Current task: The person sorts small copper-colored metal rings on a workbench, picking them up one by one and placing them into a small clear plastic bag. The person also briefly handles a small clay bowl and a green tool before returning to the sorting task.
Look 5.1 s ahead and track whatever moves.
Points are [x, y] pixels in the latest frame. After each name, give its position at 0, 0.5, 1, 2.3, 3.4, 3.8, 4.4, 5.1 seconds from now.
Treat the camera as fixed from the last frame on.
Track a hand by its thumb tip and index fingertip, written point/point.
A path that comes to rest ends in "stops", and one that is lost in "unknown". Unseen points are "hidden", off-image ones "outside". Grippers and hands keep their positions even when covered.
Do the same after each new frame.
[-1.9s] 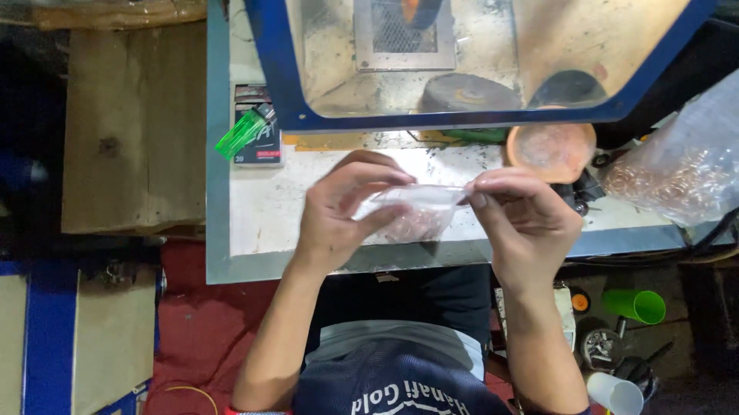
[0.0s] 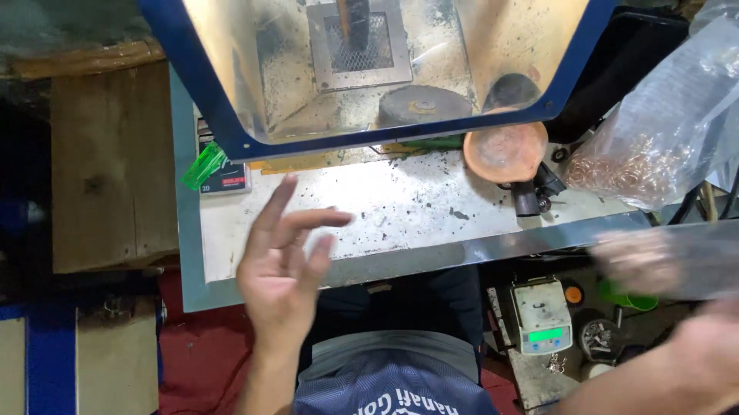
dark round disc: [425, 108] [425, 108] [425, 108] [425, 108] [374, 115] [364, 127] [362, 89] [360, 70]
left hand: [331, 240]/[285, 178] [253, 233]/[224, 195] [280, 229]/[269, 202] [271, 218]/[280, 199] [295, 217]/[305, 196] [347, 145]/[346, 115] [353, 102]/[330, 65] [301, 74]/[306, 74]

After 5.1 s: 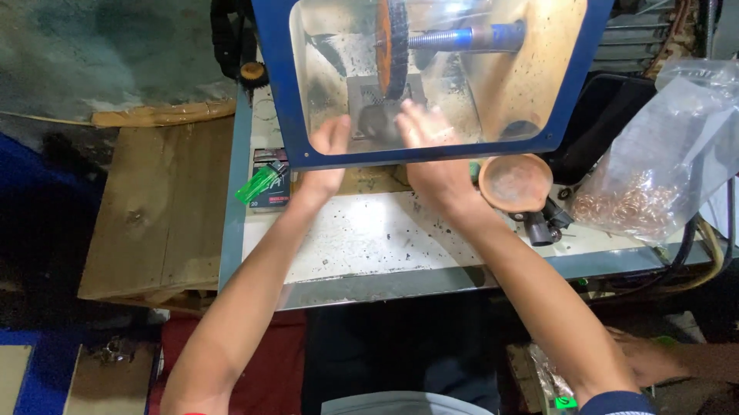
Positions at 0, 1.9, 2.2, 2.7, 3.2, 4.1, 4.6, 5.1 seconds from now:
small clay bowl: [515, 181] [515, 181] [515, 181] [518, 179] [430, 221] [211, 182] [265, 93] [258, 103]
left hand: [347, 113]/[347, 119] [350, 127]/[338, 93] [354, 129]/[352, 99] [347, 136]/[355, 99] [372, 162]/[376, 136] [179, 180]/[178, 152] [253, 98]/[253, 96] [298, 215]/[237, 156]

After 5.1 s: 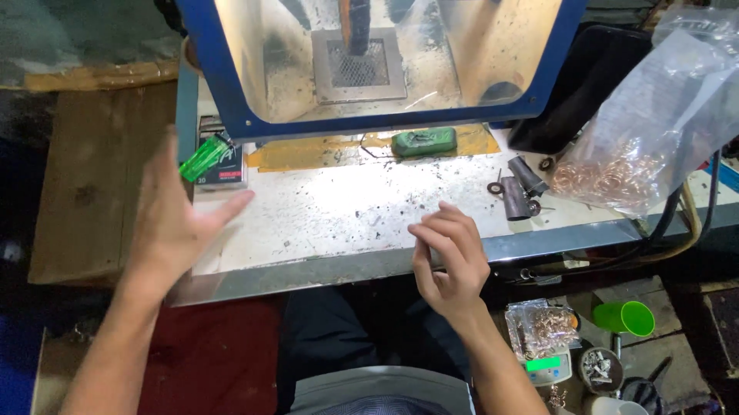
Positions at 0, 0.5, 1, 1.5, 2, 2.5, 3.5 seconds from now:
cigarette pack with green lighter: [215, 158] [220, 123] [189, 85] hidden hidden hidden hidden
large clear bag of copper rings: [644, 121] [644, 121] [644, 121] [644, 121] [644, 121] [644, 121] [720, 120]
left hand: [250, 191]/[172, 121] [244, 125]/[216, 87] [220, 104]/[202, 73] [227, 41]/outside [207, 133]/[172, 93] [308, 203]/[318, 182] [337, 209]/[343, 186]
right hand: [421, 236]/[411, 228] [463, 245]/[452, 241] [461, 246]/[453, 240] [458, 246]/[451, 237] [531, 208]/[560, 183] [602, 163]/[673, 154] outside

